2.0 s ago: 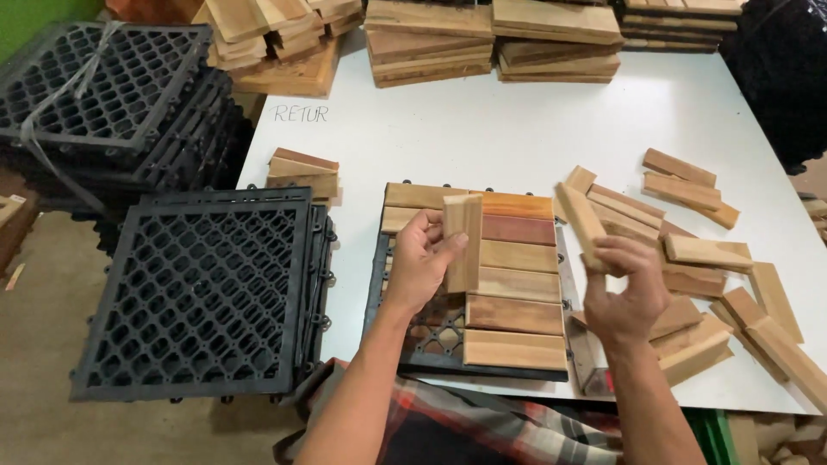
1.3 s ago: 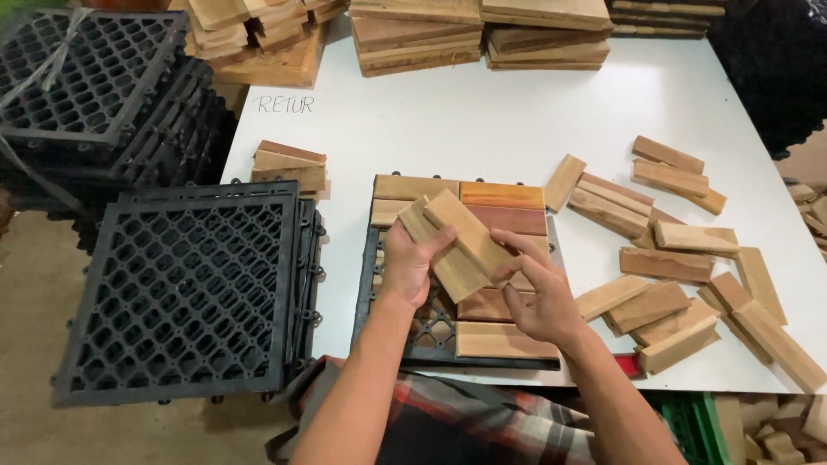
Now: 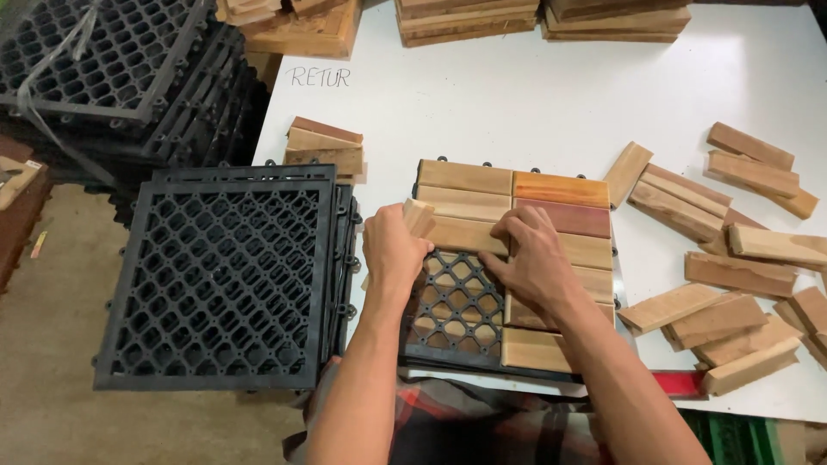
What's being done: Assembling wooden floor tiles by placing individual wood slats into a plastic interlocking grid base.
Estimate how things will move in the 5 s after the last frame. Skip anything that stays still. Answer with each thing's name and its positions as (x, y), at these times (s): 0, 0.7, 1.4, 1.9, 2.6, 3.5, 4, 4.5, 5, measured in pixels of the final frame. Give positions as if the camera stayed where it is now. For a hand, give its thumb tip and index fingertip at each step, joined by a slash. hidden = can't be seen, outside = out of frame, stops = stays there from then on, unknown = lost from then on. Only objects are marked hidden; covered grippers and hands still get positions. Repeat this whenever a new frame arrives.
pale wooden slat: (406, 230) (442, 214) (492, 262) (485, 261) (454, 272) (458, 267) stops
left hand: (427, 245)/(409, 221) (401, 191)/(412, 180) (441, 248)/(428, 205) (447, 251)/(439, 232) (423, 285)/(412, 254) (428, 304)/(395, 235) (493, 246)/(477, 199) (501, 250)/(501, 205) (640, 274)/(639, 269)
right hand: (485, 260)/(496, 239) (466, 267)/(471, 238) (545, 274)/(555, 224) (560, 255)/(527, 244) (483, 300)/(494, 258) (484, 295)/(500, 264) (476, 292)/(507, 238) (629, 272)/(642, 267) (609, 323)/(638, 329)

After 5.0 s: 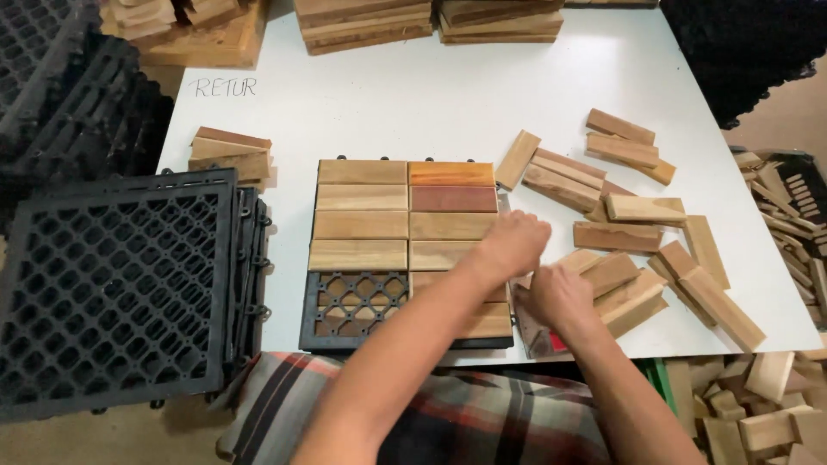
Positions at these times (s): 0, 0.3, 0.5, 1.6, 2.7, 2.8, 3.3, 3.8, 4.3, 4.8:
steel try square with red handle: (530, 316) (521, 287) (526, 299) (405, 247) (409, 250) (407, 251) (552, 261) (524, 279) stops
pale wooden slat: (359, 254) (359, 254) (359, 254) (359, 254) (359, 254) (359, 254) (359, 254) (359, 254) (368, 259) (490, 188)
left hand: (538, 246)/(538, 241) (543, 258)/(537, 257) (544, 247)/(542, 249) (396, 160)/(383, 122) (410, 167)/(395, 126) (409, 166)/(389, 132) (373, 243)/(371, 212) (331, 254)/(324, 266) (355, 249)/(326, 245) (352, 206)/(328, 199)
right hand: (513, 292)/(540, 296) (530, 312)/(541, 313) (525, 318)/(540, 313) (413, 263)/(433, 273) (415, 265)/(435, 273) (420, 263)/(441, 272) (557, 280)/(582, 297) (509, 262)/(509, 260) (385, 283)/(393, 245) (506, 226)/(524, 201)

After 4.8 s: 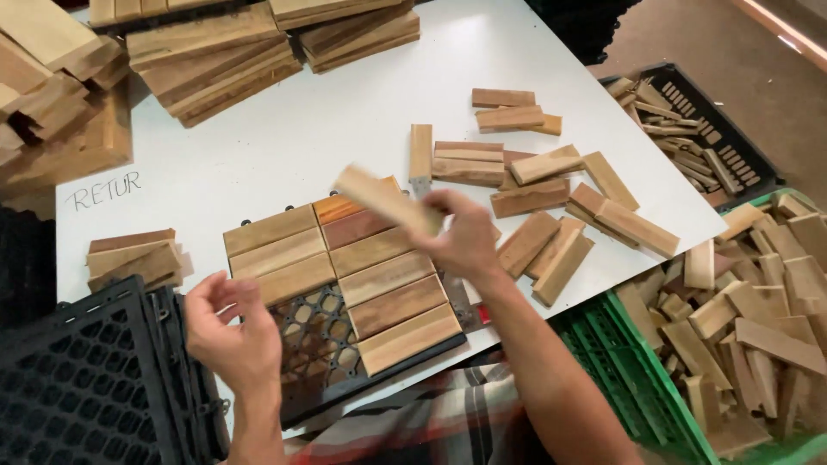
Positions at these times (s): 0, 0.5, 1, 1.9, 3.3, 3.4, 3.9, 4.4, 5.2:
pale wooden slat: (388, 201) (491, 194) (474, 217) stops
honey-brown wooden slat: (479, 242) (479, 242) (455, 245) (394, 250) (339, 281) (333, 280) (320, 299) (292, 289) (302, 305)
left hand: (243, 278)/(223, 276) (405, 273)/(382, 260) (428, 281)/(408, 262) (340, 272)/(322, 228) (237, 327)/(219, 344) (225, 314)/(234, 339) (315, 308)/(308, 279) (264, 303)/(241, 282) (269, 337)/(256, 307)
right hand: (411, 233)/(419, 204) (505, 220)/(508, 189) (508, 220)/(511, 212) (396, 279)/(403, 226) (329, 313)/(345, 260) (332, 311)/(344, 260) (336, 277)/(341, 223) (333, 295)/(338, 246) (337, 316)/(339, 274)

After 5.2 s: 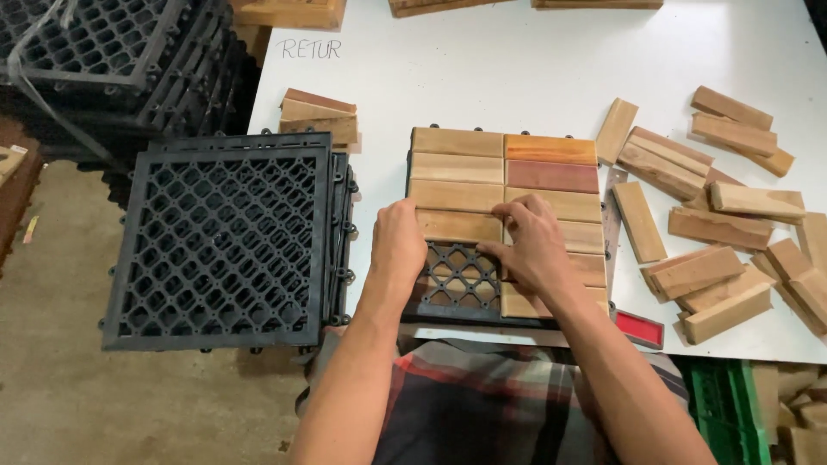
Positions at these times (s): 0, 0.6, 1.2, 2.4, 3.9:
light tan wooden slat: (725, 311) (725, 311) (725, 311) (725, 311) (755, 308)
left hand: (414, 241)/(412, 209) (479, 242)/(453, 192) (507, 152)/(485, 117) (510, 218)/(497, 167) (706, 340)/(705, 289)
right hand: (478, 251)/(495, 214) (471, 272)/(484, 205) (555, 215)/(568, 164) (522, 217)/(526, 176) (719, 286)/(755, 302)

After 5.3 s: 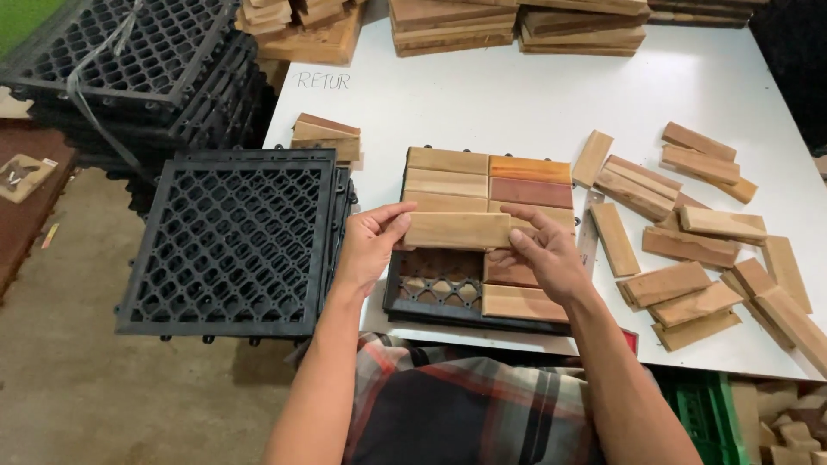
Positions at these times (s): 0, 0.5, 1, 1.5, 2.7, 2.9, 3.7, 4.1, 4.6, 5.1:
steel try square with red handle: (589, 258) (589, 258) (589, 258) (589, 258) (585, 281) (581, 291) (573, 261) (461, 252) (458, 256) (456, 258)
light tan wooden slat: (456, 230) (440, 265) stops
left hand: (408, 220)/(414, 206) (405, 285)/(408, 241) (409, 281)/(397, 248) (471, 282)/(450, 220) (572, 285)/(560, 250) (618, 265)/(608, 248) (578, 180)/(570, 121) (470, 167)/(463, 129) (466, 168)/(462, 139) (463, 168)/(462, 140)
right hand: (512, 234)/(505, 206) (477, 299)/(483, 260) (474, 283)/(482, 261) (457, 285)/(475, 227) (590, 341)/(598, 317) (605, 349)/(608, 317) (606, 345)/(611, 289) (462, 312)/(466, 274) (457, 315)/(467, 278) (467, 320)/(468, 284)

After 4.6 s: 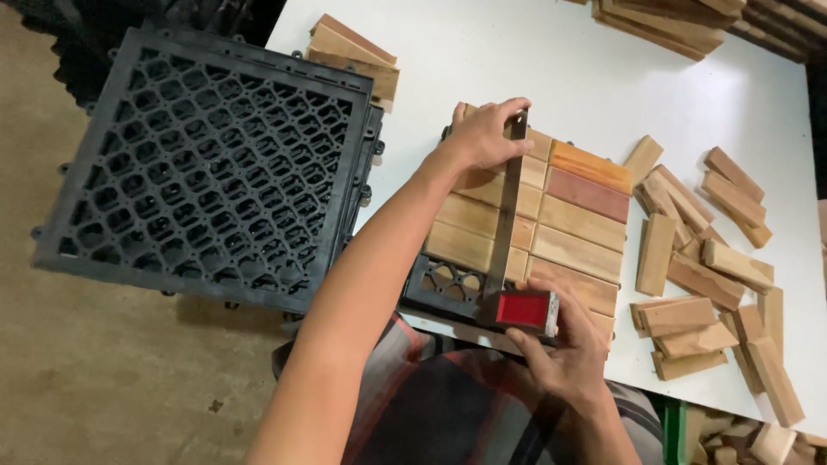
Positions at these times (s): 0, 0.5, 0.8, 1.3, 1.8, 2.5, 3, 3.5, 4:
steel try square with red handle: (503, 248) (501, 249) (503, 252) (512, 252) (514, 253) (516, 253) (639, 226) (600, 277) (613, 266)
left hand: (532, 144)/(531, 106) (529, 144)/(532, 108) (531, 142)/(533, 111) (539, 144)/(534, 107) (542, 145)/(537, 109) (540, 144)/(538, 110) (541, 172)/(541, 116) (475, 279)/(490, 245) (485, 284)/(495, 245)
right hand: (510, 326)/(531, 286) (514, 331)/(526, 292) (519, 333)/(533, 289) (526, 334)/(545, 287) (531, 335)/(551, 287) (532, 336)/(552, 286) (648, 321)/(690, 291) (622, 357)/(643, 357) (580, 304)/(579, 281)

